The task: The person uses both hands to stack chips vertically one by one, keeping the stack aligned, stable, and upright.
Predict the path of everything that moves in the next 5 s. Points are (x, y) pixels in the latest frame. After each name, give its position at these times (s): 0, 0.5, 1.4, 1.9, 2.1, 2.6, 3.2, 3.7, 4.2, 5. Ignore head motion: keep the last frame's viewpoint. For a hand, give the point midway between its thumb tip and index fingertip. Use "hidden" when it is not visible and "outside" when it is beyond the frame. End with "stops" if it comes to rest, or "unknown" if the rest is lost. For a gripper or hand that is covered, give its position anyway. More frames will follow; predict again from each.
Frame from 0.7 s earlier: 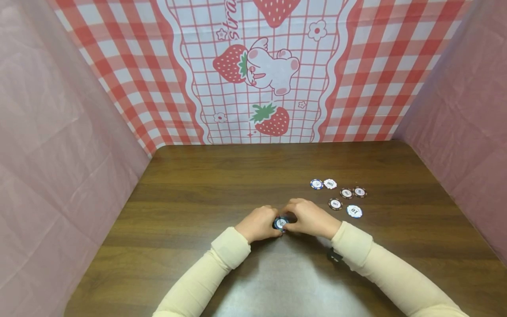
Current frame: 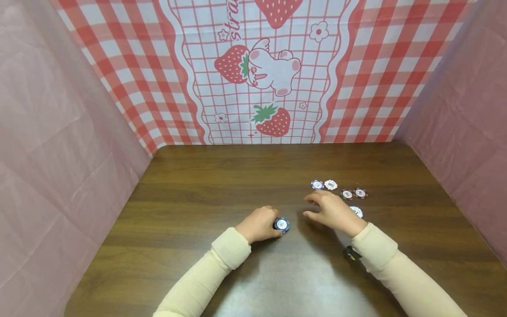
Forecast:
dark red poker chip: (336, 205) (336, 205) (336, 204) (335, 204) (336, 204) (327, 202) (307, 205) (293, 215) (286, 222) (282, 223)
right hand: (309, 206) (331, 200) (340, 206) (340, 207) (341, 207) (332, 204) (311, 206) (297, 216) (291, 223) (287, 224)

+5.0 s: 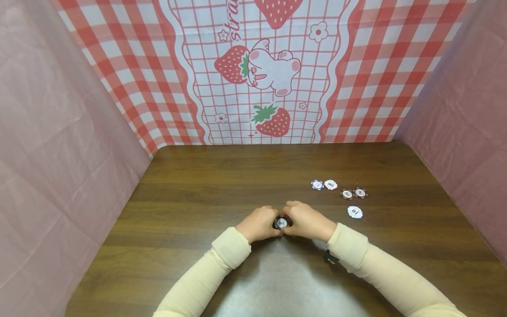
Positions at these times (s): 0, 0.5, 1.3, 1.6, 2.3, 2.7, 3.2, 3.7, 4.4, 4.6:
white and blue 10 poker chip: (355, 212) (355, 212) (355, 212) (355, 212) (355, 212) (355, 212) (353, 210) (352, 211) (349, 210) (343, 208)
right hand: (287, 223) (287, 224) (292, 219) (307, 214) (342, 206) (354, 207) (357, 212) (358, 214) (355, 212) (347, 209)

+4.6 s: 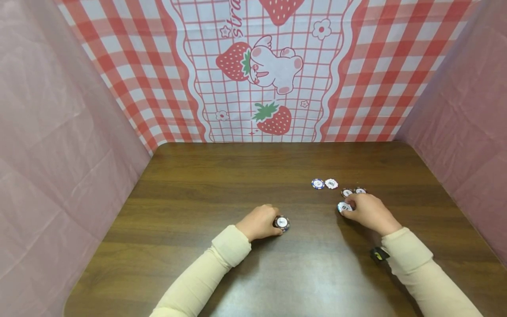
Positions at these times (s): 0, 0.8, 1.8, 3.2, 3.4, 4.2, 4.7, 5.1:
white and blue 10 poker chip: (345, 208) (314, 204) (286, 217) (283, 222) stops
right hand: (347, 209) (318, 204) (290, 217) (287, 223) (287, 223) (302, 196) (319, 186) (321, 187)

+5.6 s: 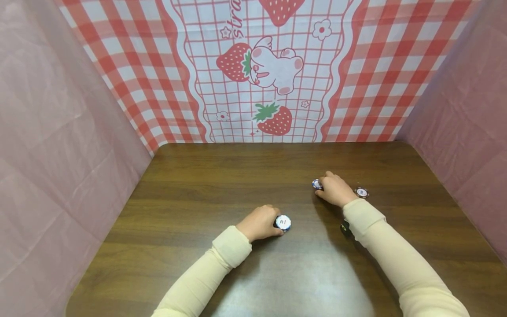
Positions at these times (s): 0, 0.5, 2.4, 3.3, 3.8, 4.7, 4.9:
purple-edged poker chip: (317, 184) (317, 185) (309, 192) (293, 207) (288, 216) (284, 221) (284, 221)
right hand: (321, 189) (322, 188) (314, 193) (298, 208) (292, 216) (289, 221) (289, 221)

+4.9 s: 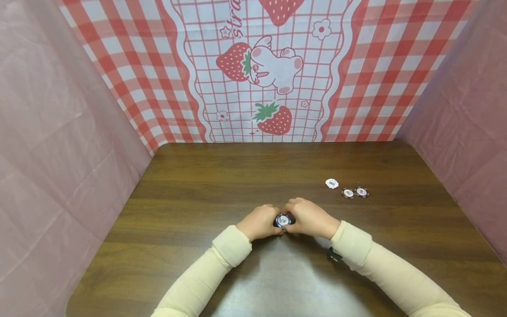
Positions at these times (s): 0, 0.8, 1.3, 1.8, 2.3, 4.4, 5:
white poker chip: (332, 183) (332, 183) (332, 183) (332, 183) (332, 183) (328, 184) (320, 187)
right hand: (289, 220) (288, 220) (291, 211) (309, 188) (323, 179) (336, 186) (324, 188)

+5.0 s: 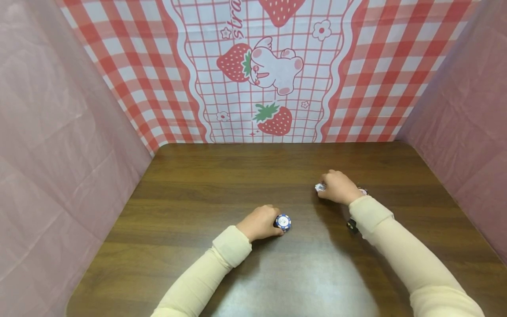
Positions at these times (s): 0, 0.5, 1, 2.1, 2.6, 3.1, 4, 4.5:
white poker chip: (320, 188) (310, 193) (299, 203) (285, 218) stops
right hand: (324, 189) (312, 193) (300, 203) (288, 218) (286, 220) (287, 221) (287, 220) (302, 208)

